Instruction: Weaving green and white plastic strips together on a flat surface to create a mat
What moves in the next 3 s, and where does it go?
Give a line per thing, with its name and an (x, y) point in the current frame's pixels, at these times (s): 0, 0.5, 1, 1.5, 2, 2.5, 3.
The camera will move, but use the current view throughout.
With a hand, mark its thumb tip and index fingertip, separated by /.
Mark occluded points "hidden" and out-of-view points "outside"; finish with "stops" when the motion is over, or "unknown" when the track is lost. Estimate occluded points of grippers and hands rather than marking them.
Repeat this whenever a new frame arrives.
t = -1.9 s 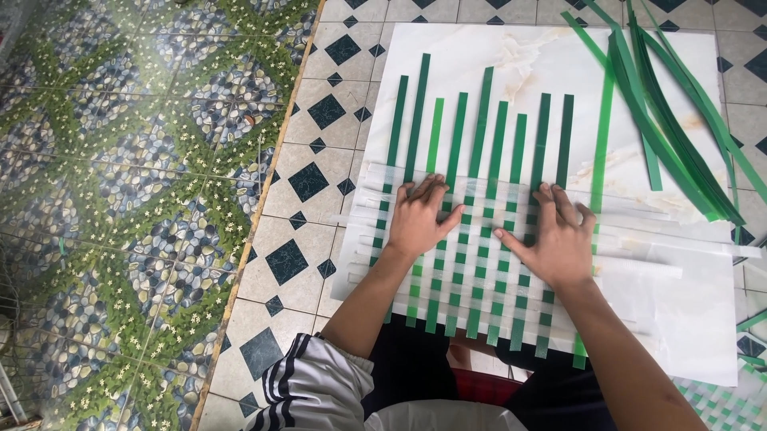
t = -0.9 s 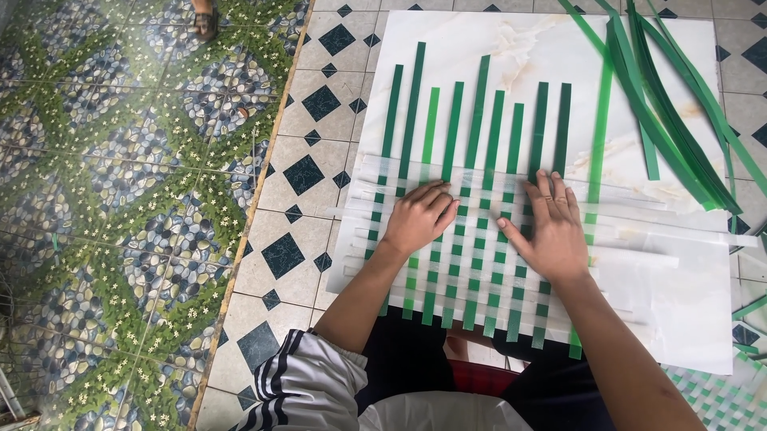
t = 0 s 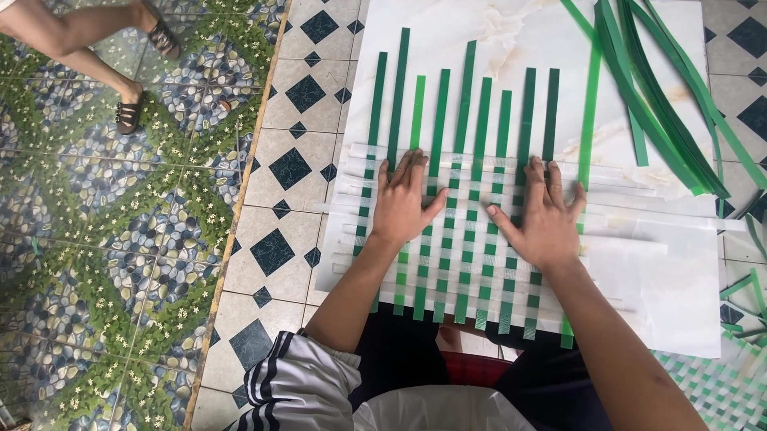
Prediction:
left hand: (448, 190)/(425, 161) (449, 191)/(428, 161) (445, 188)/(425, 162) (453, 197)/(445, 169) (453, 197)/(456, 173) (555, 248)/(556, 197) (570, 269)/(585, 219)
right hand: (487, 208)/(526, 171) (487, 207)/(527, 171) (499, 202)/(531, 177) (492, 209)/(520, 186) (598, 208)/(603, 206) (599, 224)/(601, 210) (603, 196)/(606, 165)

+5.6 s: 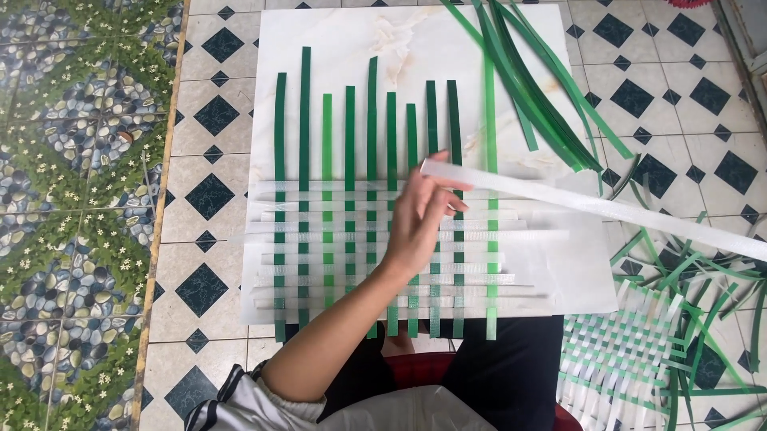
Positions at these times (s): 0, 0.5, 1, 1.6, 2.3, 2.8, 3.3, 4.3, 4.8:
long translucent white plastic strip: (599, 207) (626, 215) (650, 222) (627, 182) (593, 193) (588, 190) (589, 189) (580, 192) (582, 189)
left hand: (441, 191)/(446, 157) (468, 218)/(461, 173) (482, 247)/(470, 245) (451, 196)/(440, 166) (443, 176)/(446, 168) (435, 170)/(450, 157) (442, 166)/(447, 163) (440, 178)/(424, 166) (436, 377)/outside

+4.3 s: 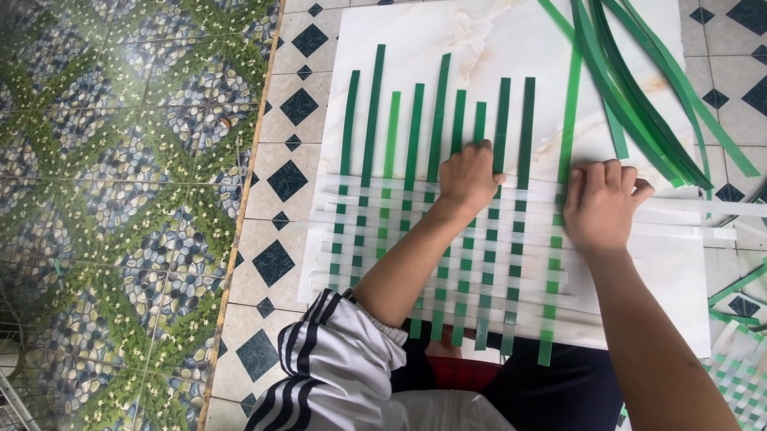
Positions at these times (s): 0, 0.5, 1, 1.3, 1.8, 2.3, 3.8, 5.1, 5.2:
long translucent white plastic strip: (674, 206) (676, 203) (675, 197) (668, 197) (673, 193) (675, 180) (641, 181) (640, 193) (638, 194)
left hand: (504, 177)/(487, 164) (462, 378)/(402, 425) (497, 384)/(493, 341) (450, 338)/(464, 280) (451, 321)/(460, 293) (466, 266)/(463, 227) (468, 161)/(473, 157) (463, 153)/(467, 143) (462, 153)/(465, 142)
right hand: (581, 173)/(585, 179) (573, 169)/(593, 180) (569, 159)/(595, 168) (481, 216)/(500, 181) (472, 205)/(500, 170) (468, 201)/(489, 173) (473, 200)/(490, 169) (468, 198)/(495, 164) (468, 197)/(495, 163)

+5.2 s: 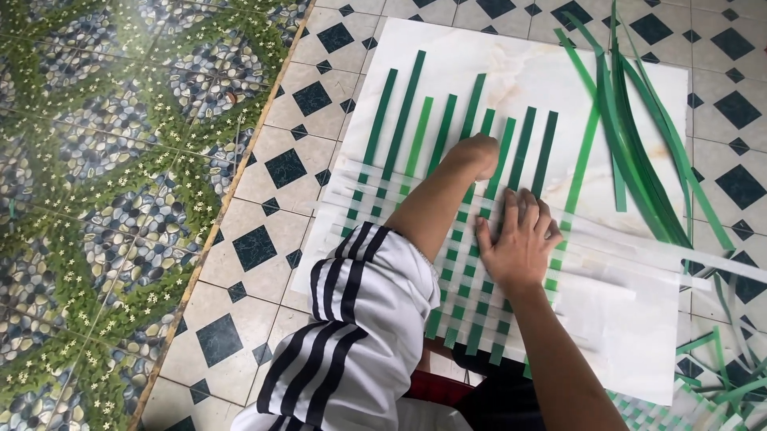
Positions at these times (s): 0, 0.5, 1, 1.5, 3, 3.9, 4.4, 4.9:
long translucent white plastic strip: (635, 245) (623, 227) (602, 224) (598, 222) (548, 205) (546, 206) (544, 206) (537, 206)
left hand: (476, 177)/(480, 167) (460, 160)/(464, 157) (462, 179)/(450, 162) (471, 188)/(451, 159) (422, 167)/(414, 151) (429, 170)/(404, 155) (424, 171)/(399, 163) (432, 168)/(403, 164)

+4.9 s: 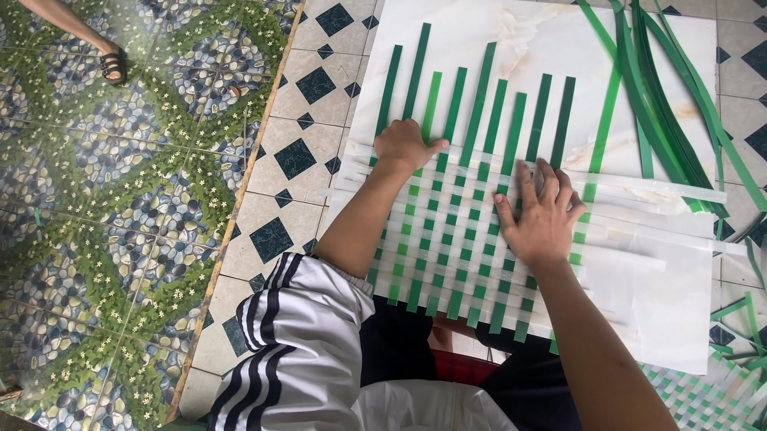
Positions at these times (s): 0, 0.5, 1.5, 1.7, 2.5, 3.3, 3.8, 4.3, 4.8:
long translucent white plastic strip: (557, 176) (549, 171) (542, 173) (542, 171) (530, 168) (504, 165) stops
left hand: (444, 144)/(413, 142) (407, 142)/(412, 135) (410, 149)/(412, 146) (410, 143)/(410, 146) (390, 134)/(385, 119) (390, 136)/(374, 140) (386, 144)/(371, 139) (387, 142)/(365, 132) (354, 103)/(360, 125)

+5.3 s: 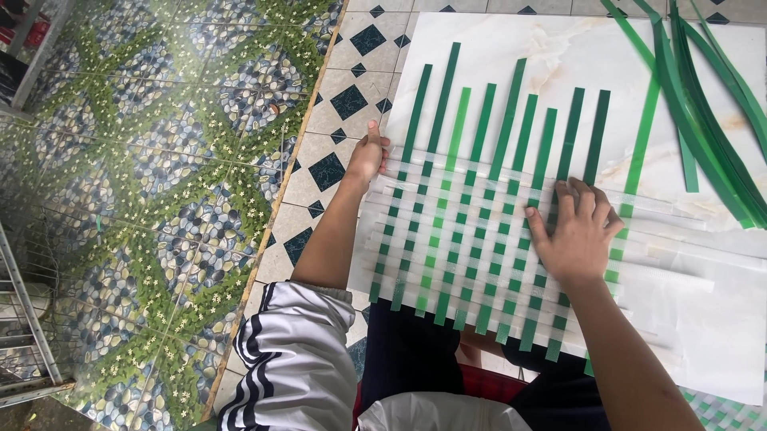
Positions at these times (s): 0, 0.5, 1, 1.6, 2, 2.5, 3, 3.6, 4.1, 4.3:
long translucent white plastic strip: (521, 178) (522, 178) (528, 181) (544, 186) (532, 183) (529, 185) (535, 180) (533, 177) stops
left hand: (371, 121)/(389, 145) (396, 122)/(389, 126) (518, 212)/(497, 171) (518, 210)/(508, 179) (516, 210)/(506, 179) (512, 206)/(509, 184) (511, 198)/(508, 177) (512, 198)/(506, 176) (497, 214)/(495, 181) (495, 212)/(490, 175)
right hand: (531, 209)/(561, 188) (532, 209)/(563, 185) (538, 211)/(564, 187) (539, 209)/(559, 193) (538, 210)/(556, 192) (539, 212)/(557, 190) (544, 230)/(582, 194) (540, 224)/(589, 191) stops

